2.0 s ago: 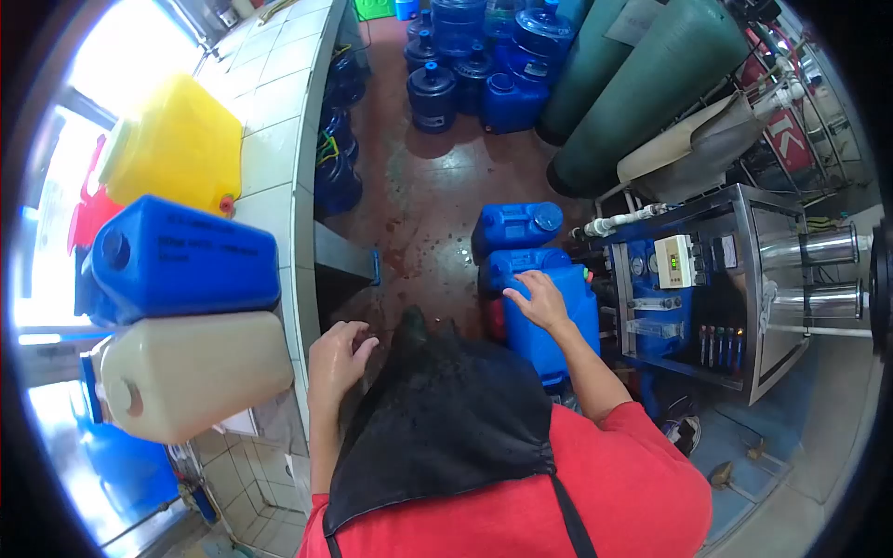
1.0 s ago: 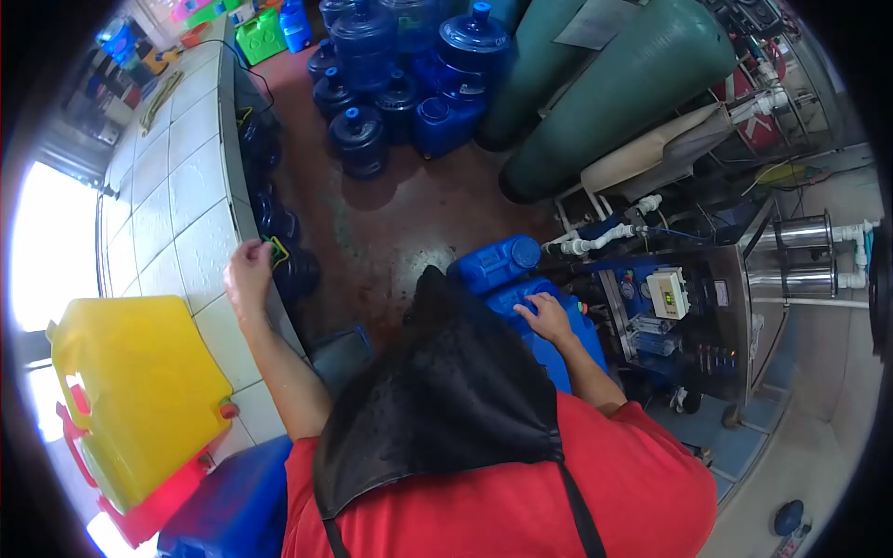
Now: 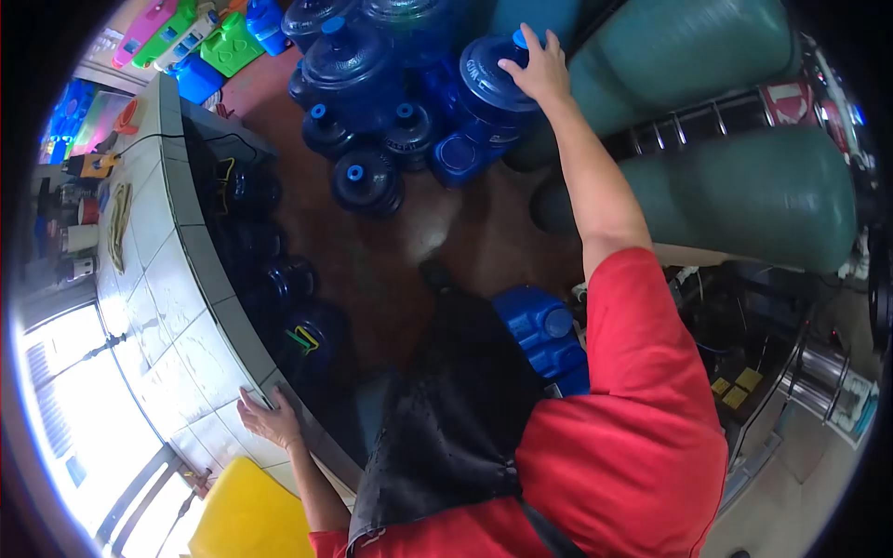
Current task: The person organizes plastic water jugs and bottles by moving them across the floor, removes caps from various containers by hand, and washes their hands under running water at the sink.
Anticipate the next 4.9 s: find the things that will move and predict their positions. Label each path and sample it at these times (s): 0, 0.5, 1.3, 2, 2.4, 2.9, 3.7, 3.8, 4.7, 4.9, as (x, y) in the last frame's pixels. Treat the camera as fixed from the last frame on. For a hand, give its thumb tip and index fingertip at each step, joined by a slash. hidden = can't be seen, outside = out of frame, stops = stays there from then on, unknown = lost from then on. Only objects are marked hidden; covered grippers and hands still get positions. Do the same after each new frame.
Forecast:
round blue water bottle: (498, 78) (510, 105) (533, 249) (545, 256) stops
blue jerrycan with dark lid: (467, 152) (467, 152) (467, 152) (467, 152) (476, 152) (444, 218) (465, 435) (473, 450) outside outside
left hand: (273, 389)/(237, 388) (273, 393)/(239, 391) (268, 397)/(235, 396) (270, 402)/(236, 404) (272, 403)/(238, 405) (272, 398)/(239, 395) (321, 413)/(308, 413) (335, 433)/(328, 433) outside outside
right hand: (502, 60)/(524, 27) (525, 90)/(533, 68) (539, 255)/(550, 240) (528, 215)/(534, 195) (476, 148)/(475, 137) (443, 226)/(435, 220) (479, 461)/(477, 459) (484, 476)/(481, 473) outside outside

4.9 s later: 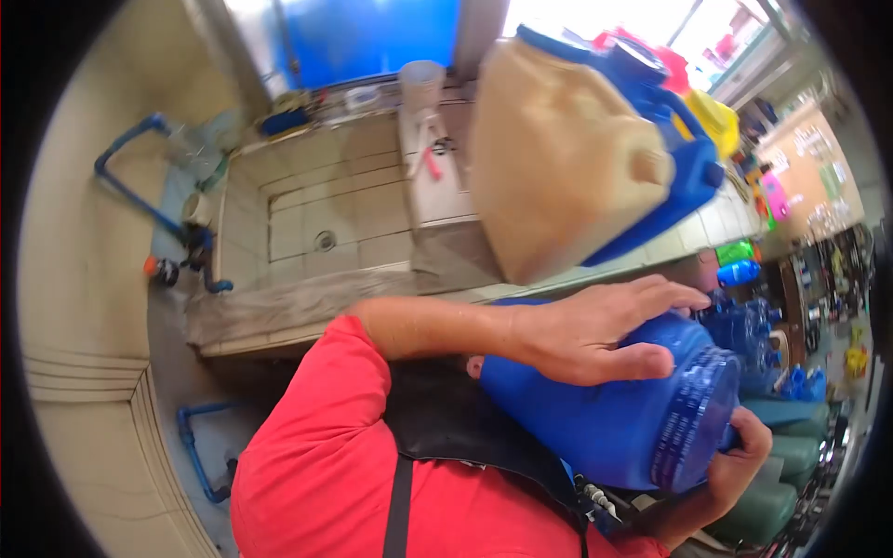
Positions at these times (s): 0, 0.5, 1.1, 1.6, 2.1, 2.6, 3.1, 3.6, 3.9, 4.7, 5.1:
blue jerrycan with dark lid: (607, 398) (273, 204) (305, 227) (316, 213) (287, 196) (293, 187) (301, 188) (331, 177) (341, 176) (361, 188) (361, 188)
left hand: (667, 378)/(700, 301) (343, 101)/(408, 85) (258, 221)/(244, 183) (272, 190)/(265, 158) (248, 182)/(228, 164) (259, 171)/(227, 163) (266, 174)/(233, 162) (298, 157)/(269, 140) (309, 148)/(282, 132) (350, 189)/(342, 166) (518, 335)/(534, 331)
right hand: (700, 432)/(715, 420) (325, 176)/(332, 144) (283, 214)/(284, 209) (335, 281)/(340, 265) (442, 324)/(454, 317) (484, 351)/(491, 352) (481, 421)/(483, 432) (464, 438)/(464, 447) (444, 457)/(445, 466) (448, 462)/(446, 469) (471, 468)/(467, 476)

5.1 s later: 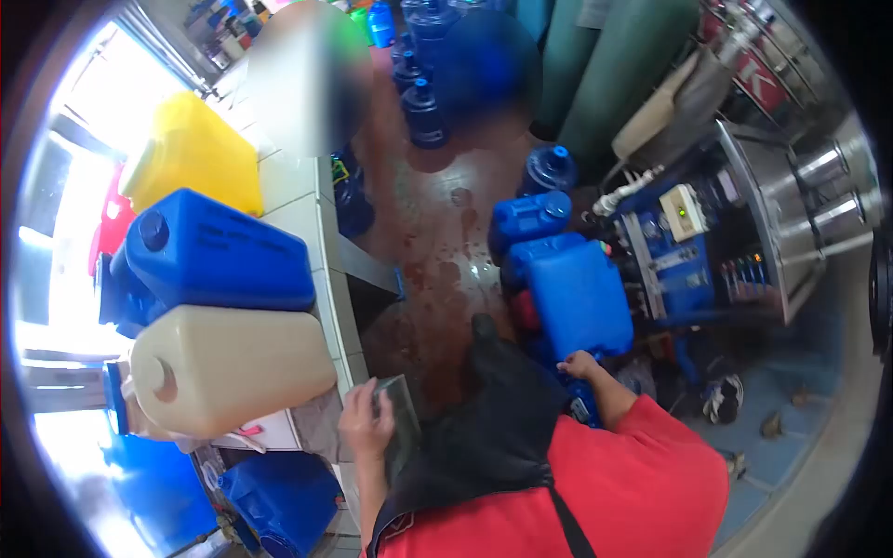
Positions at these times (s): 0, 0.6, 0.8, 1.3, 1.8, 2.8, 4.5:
round blue water bottle: (548, 170) (548, 170) (548, 170) (548, 170) (548, 170) (491, 137) (410, 158)
blue jerrycan with shiny lid: (530, 219) (530, 219) (530, 219) (530, 219) (530, 219) (532, 179) (495, 106)
left hand: (379, 395)/(373, 382) (414, 240)/(411, 231) (414, 207)/(411, 200) (467, 138)/(480, 132) (529, 157)/(553, 154) (473, 123)/(477, 116) (392, 142)/(397, 130)
right hand: (556, 366)/(565, 366) (571, 296)/(578, 300) (570, 321)/(576, 329) (514, 339)/(514, 348) (522, 237)/(522, 243) (523, 173)/(525, 174) (483, 289)/(481, 294)

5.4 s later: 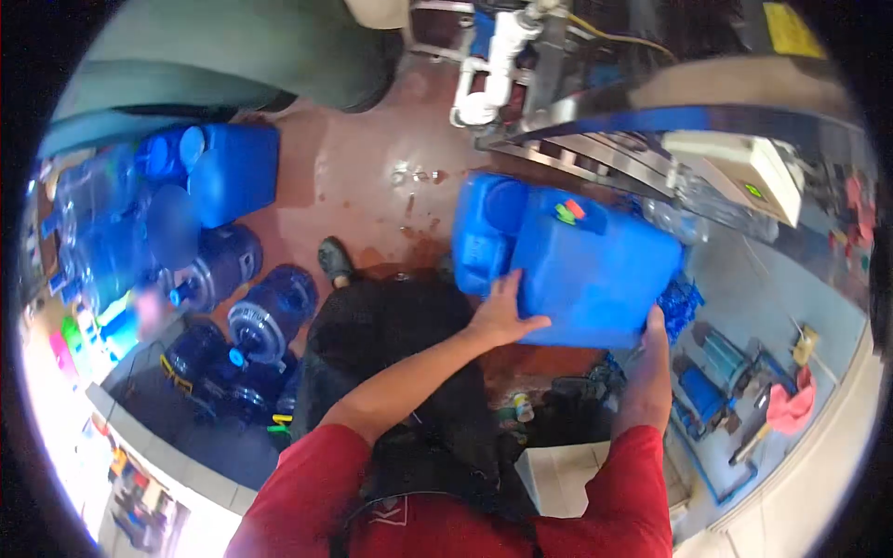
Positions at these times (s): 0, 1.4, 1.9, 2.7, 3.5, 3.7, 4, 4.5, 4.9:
blue jerrycan with tap: (593, 272) (282, 164) (269, 166) (283, 162) stops
blue jerrycan with tap: (487, 232) (487, 232) (487, 232) (452, 219) (309, 165) (312, 164) (325, 163) (294, 228) (197, 191)
left hand: (544, 322)/(509, 265) (264, 364)/(259, 355) (265, 358)/(262, 349) (293, 334)/(290, 322) (267, 361)/(263, 353) (246, 357)/(237, 348) (248, 368)/(232, 360) (258, 383)/(240, 376) (250, 378)/(231, 371)
right hand: (649, 290)/(641, 289) (248, 192)/(266, 176) (252, 206)/(270, 180) (441, 245)/(467, 234) (298, 186)/(317, 179) (304, 187)/(324, 172) (333, 184)/(351, 171) (401, 240)/(405, 226) (264, 192)/(265, 188)

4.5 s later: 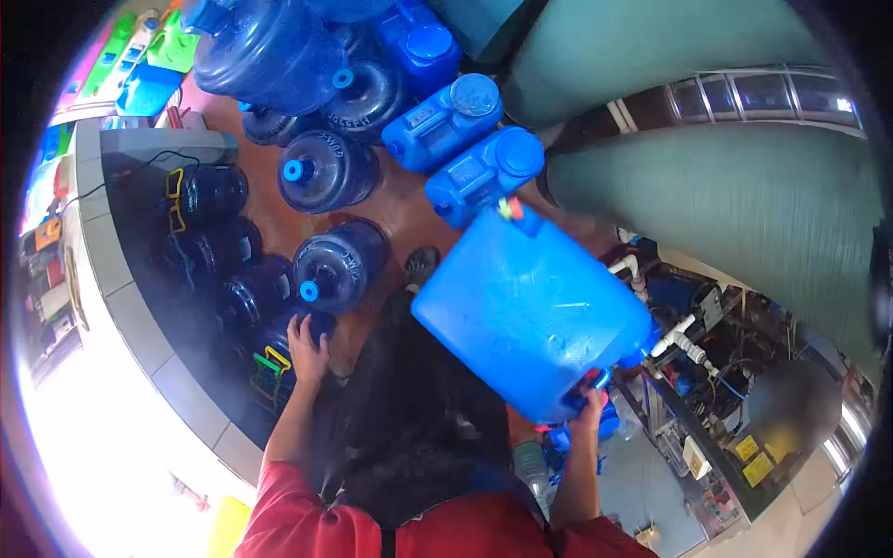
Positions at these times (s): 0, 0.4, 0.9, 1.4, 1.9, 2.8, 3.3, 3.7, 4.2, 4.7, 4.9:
round blue water bottle: (339, 264) (339, 264) (339, 264) (344, 260) (450, 308) (569, 343) stops
blue jerrycan with tap: (530, 310) (471, 163) (463, 145) stops
round blue water bottle: (268, 53) (268, 53) (268, 53) (268, 53) (268, 53) (268, 53) (268, 53) (261, 49) (244, 63) (251, 300) (405, 374)
left hand: (321, 336)/(306, 315) (318, 327)/(301, 303) (316, 316)/(290, 283) (322, 294)/(309, 268) (441, 352)/(444, 324) (437, 381)/(438, 365) (278, 282)/(257, 256) (218, 26)/outside (182, 56)/(184, 22) (149, 363)/(120, 309) (378, 413)/(394, 380)
right hand: (582, 384)/(580, 372) (522, 248)/(520, 242) (507, 215)/(500, 212) (474, 327)/(467, 336) (447, 381)/(471, 351) (569, 367)/(586, 358) (537, 378)/(556, 364) (507, 392)/(522, 385) (494, 397)/(504, 390) (505, 409)/(509, 407) (499, 427)/(501, 425)

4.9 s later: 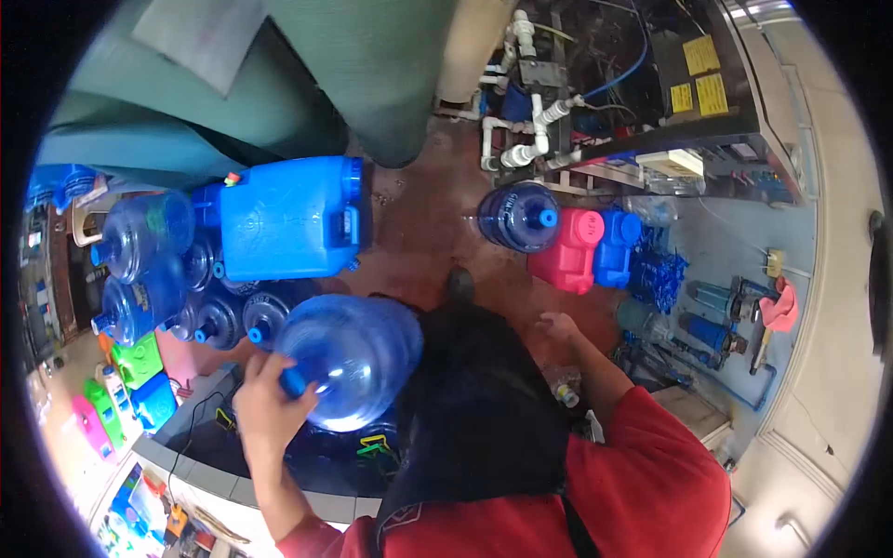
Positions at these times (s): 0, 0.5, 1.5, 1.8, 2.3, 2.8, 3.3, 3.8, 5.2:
round blue water bottle: (349, 360) (436, 231) (457, 200) stops
round blue bottle with white-topped cap: (141, 301) (141, 301) (141, 301) (141, 301) (141, 301) (139, 293) (147, 301) (133, 354) (450, 280)
round blue water bottle: (145, 233) (145, 233) (145, 233) (145, 233) (145, 233) (145, 229) (154, 221) (134, 254) (517, 305)
left hand: (304, 386)/(285, 362) (448, 251)/(444, 226) (377, 321)/(372, 314) (221, 352)/(208, 349) (117, 330)/(89, 332) (115, 320)/(95, 319) (122, 329)/(107, 324) (104, 383)/(91, 382) (463, 310)/(467, 290)
right hand: (535, 325)/(540, 322) (569, 371)/(573, 369) (546, 302)/(548, 297) (468, 298)/(472, 286) (250, 306)/(247, 283) (116, 274)/(89, 260) (115, 257)/(105, 251) (87, 323)/(64, 302) (533, 319)/(553, 320)

